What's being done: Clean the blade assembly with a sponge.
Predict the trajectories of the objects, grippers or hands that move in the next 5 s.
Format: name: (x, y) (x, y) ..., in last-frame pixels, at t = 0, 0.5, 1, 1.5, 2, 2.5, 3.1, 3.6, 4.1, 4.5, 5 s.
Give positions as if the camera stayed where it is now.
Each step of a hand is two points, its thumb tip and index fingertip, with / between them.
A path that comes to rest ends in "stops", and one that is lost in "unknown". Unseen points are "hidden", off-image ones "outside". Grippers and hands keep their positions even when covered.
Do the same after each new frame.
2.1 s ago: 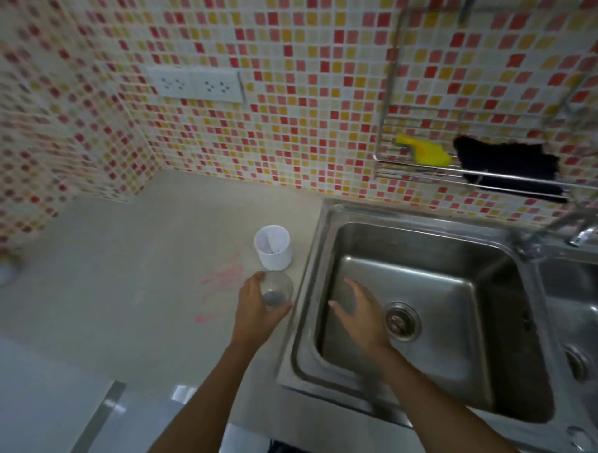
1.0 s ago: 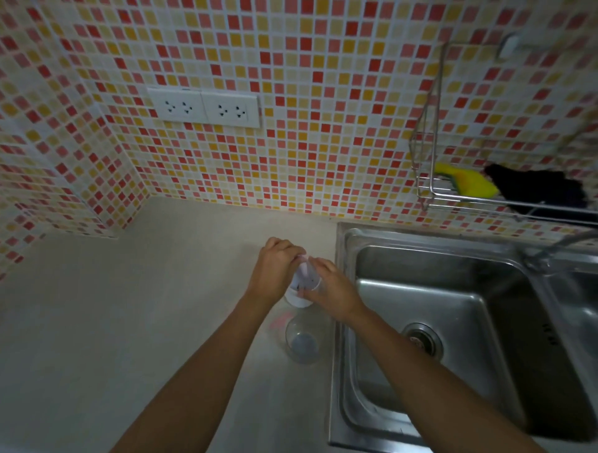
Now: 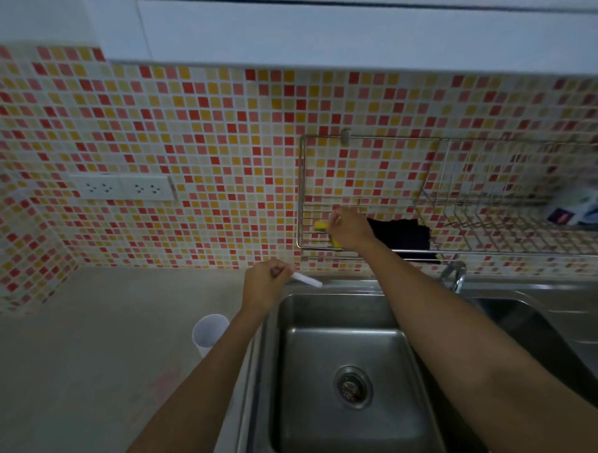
small white blade stick: (306, 279) (338, 291) (344, 284) (345, 290) (342, 288) (347, 283) (347, 285) (358, 288) (362, 292) (387, 307) (403, 319)
yellow and green sponge: (329, 234) (360, 275) (360, 286) (359, 290) (358, 284) (364, 284) (355, 276) (373, 281) (371, 284) (395, 300) (408, 315)
left hand: (291, 265)/(291, 269) (327, 290)/(330, 290) (337, 281)/(337, 284) (336, 286)/(339, 286) (338, 293)/(337, 284) (335, 279)/(338, 276) (343, 290)/(344, 281) (345, 282)/(351, 290) (354, 284)/(359, 294) (382, 312)/(378, 306) (398, 311)/(400, 322)
right hand: (329, 226)/(330, 226) (366, 268)/(366, 249) (353, 294)/(351, 269) (351, 301)/(350, 278) (356, 292)/(352, 275) (357, 291)/(355, 271) (360, 288)/(355, 273) (373, 297)/(373, 277) (374, 304)/(374, 281) (398, 312)/(393, 298) (411, 331)/(408, 309)

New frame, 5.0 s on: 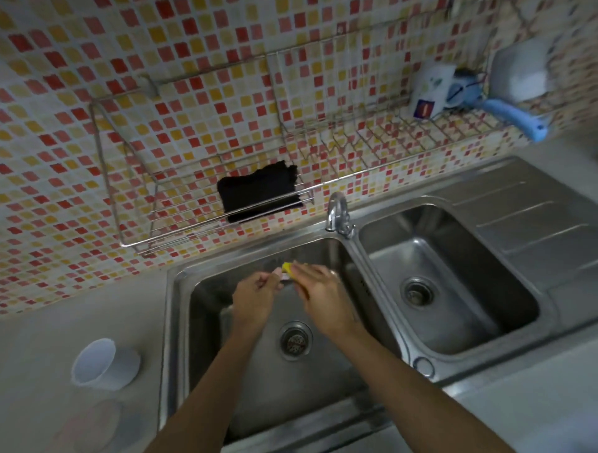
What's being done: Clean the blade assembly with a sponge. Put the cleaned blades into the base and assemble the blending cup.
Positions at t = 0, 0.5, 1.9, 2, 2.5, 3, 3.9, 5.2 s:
small white blade stick: (283, 276) (336, 252) (296, 271) (283, 279) (282, 289) (283, 290) (277, 311) (102, 308)
yellow and green sponge: (289, 270) (352, 240) (346, 279) (342, 276) (342, 272) (354, 242) (333, 293) (166, 201)
left hand: (277, 270)/(281, 280) (328, 249)/(325, 245) (288, 266)/(288, 264) (275, 275)/(274, 271) (274, 285)/(272, 278) (275, 283)/(274, 280) (276, 311)/(277, 312) (88, 300)/(88, 299)
right hand: (298, 284)/(290, 263) (355, 242)/(355, 223) (337, 265)/(335, 263) (333, 262)/(330, 263) (335, 246)/(334, 261) (357, 217)/(350, 226) (330, 289)/(333, 299) (160, 194)/(173, 215)

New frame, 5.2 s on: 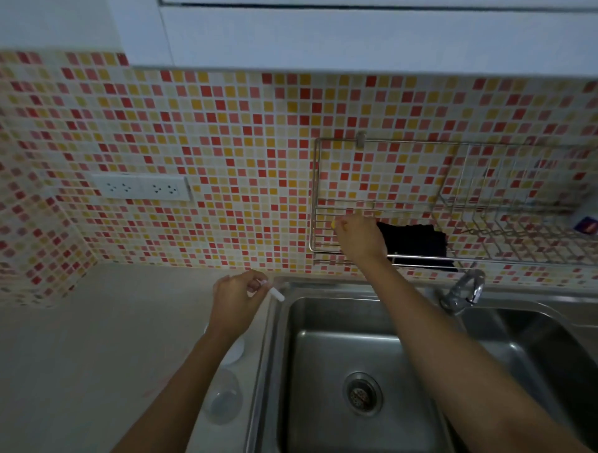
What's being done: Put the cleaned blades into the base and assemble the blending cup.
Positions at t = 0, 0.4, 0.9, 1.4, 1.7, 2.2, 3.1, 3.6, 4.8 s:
white cylindrical blender base: (234, 349) (234, 349) (222, 337) (223, 337) (221, 336) (221, 336) (223, 332) (256, 376) (199, 394)
small white blade stick: (275, 292) (212, 306) (215, 330) (221, 332) (218, 332) (220, 333) (217, 327) (242, 360) hidden
yellow and green sponge: (335, 225) (353, 236) stops
left hand: (269, 282)/(266, 281) (216, 308)/(217, 307) (213, 327)/(216, 326) (216, 338)/(219, 328) (212, 329)/(215, 331) (216, 328)/(219, 326) (214, 329)/(220, 310) (221, 419)/(209, 371) (229, 413)/(211, 373)
right hand: (341, 220)/(342, 239) (262, 327)/(268, 288) (211, 346)/(224, 320) (205, 349)/(228, 318) (203, 349)/(228, 317) (209, 350)/(229, 317) (214, 349)/(237, 314) (247, 387)/(257, 339) (222, 366)/(215, 368)

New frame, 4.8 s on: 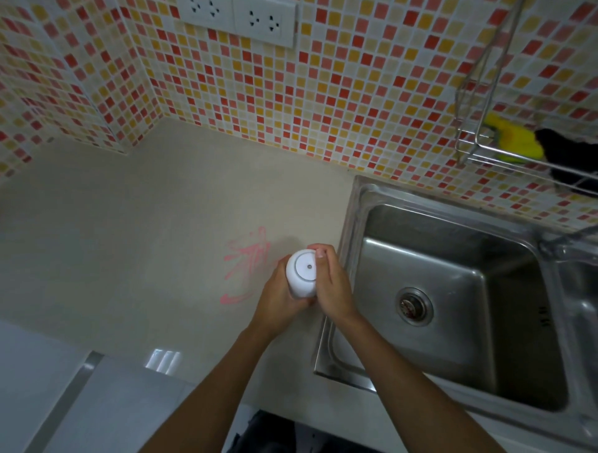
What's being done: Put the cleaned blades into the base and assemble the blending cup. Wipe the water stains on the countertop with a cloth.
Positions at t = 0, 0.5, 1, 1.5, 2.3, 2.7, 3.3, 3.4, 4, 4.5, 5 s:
clear plastic cup: hidden hidden hidden hidden hidden hidden hidden hidden (155, 241) (142, 240) (117, 236)
white cylindrical blender base: (304, 274) (304, 279) (322, 281) (322, 281) (322, 281) (322, 281) (309, 274) (307, 275) (154, 211) (141, 209) (115, 204)
black cloth: (570, 162) (570, 162) (570, 162) (570, 162) (581, 155) outside (318, 240) (311, 246) (209, 274) (229, 282) (263, 281)
left hand: (321, 296)/(303, 256) (305, 307)/(304, 262) (355, 253)/(336, 203) (591, 173)/(575, 114) (581, 157)/(565, 110) (464, 217)/(443, 169) (326, 299)/(300, 254) (321, 298)/(298, 257) (187, 232)/(137, 199) (173, 230)/(124, 198) (151, 227)/(98, 193)
right hand: (321, 252)/(309, 252) (317, 253)/(307, 252) (376, 268)/(389, 236) outside (583, 167)/(585, 143) outside (324, 243)/(322, 241) (320, 252)/(321, 243) (202, 296)/(197, 274) (217, 302)/(218, 272) (247, 301)/(255, 272)

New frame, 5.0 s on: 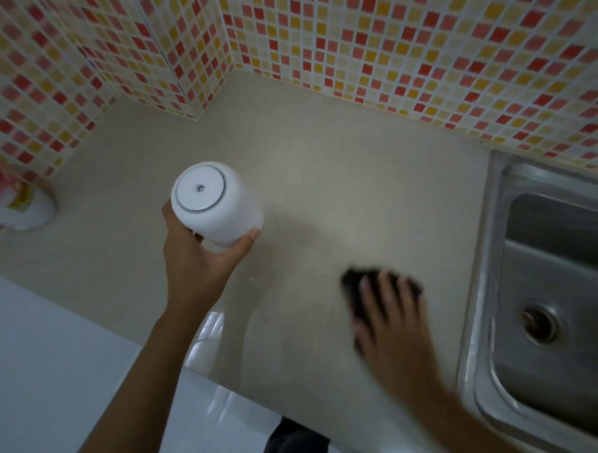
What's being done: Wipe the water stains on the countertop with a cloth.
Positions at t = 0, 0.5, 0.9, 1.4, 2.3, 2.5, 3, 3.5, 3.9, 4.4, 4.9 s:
clear plastic cup: (217, 246) hidden hidden hidden (337, 214) (336, 213) hidden hidden hidden hidden hidden
white cylindrical blender base: (216, 203) (212, 201) (268, 191) (288, 171) (357, 177) (355, 177) (351, 174) (379, 178) (417, 225) (418, 237) (418, 237)
black cloth: (376, 294) (302, 204) (412, 213) (350, 279) (462, 160) (445, 223) (464, 165) (388, 349) (455, 265) (458, 319) (490, 337)
left hand: (256, 232)/(189, 184) (256, 230)/(184, 181) (300, 222)/(244, 170) (317, 205)/(266, 153) (372, 216)/(340, 155) (372, 216)/(336, 155) (365, 211)/(331, 154) (395, 214)/(356, 157) (431, 261)/(399, 201) (388, 293)/(375, 272) (487, 311)/(503, 280)
right hand: (358, 320)/(366, 282) (280, 220)/(291, 191) (397, 225)/(403, 200) (343, 309)/(337, 271) (445, 166)/(459, 148) (425, 236)/(439, 209) (443, 173)/(458, 154) (384, 385)/(373, 340) (439, 280)/(448, 257) (497, 301)/(497, 284) (519, 324)/(519, 323)

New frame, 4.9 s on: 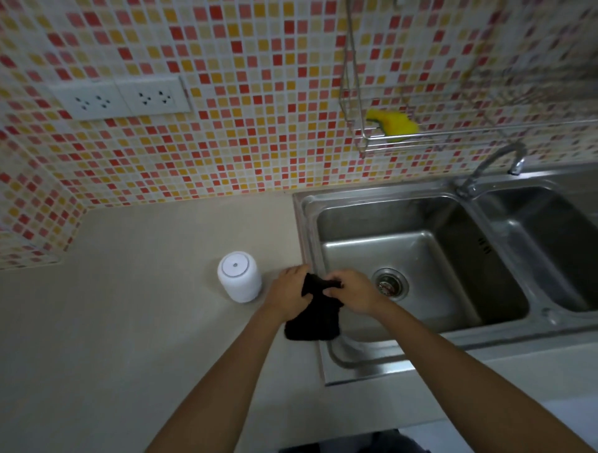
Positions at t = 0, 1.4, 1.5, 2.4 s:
black cloth: (316, 309) (454, 114) (448, 116) (446, 124)
left hand: (309, 295)/(312, 271) (438, 88)/(437, 77) (433, 93)/(431, 86) (445, 129)/(427, 118)
right hand: (327, 292)/(327, 292) (472, 96)/(472, 90) (465, 98)/(467, 93) (466, 113)/(466, 135)

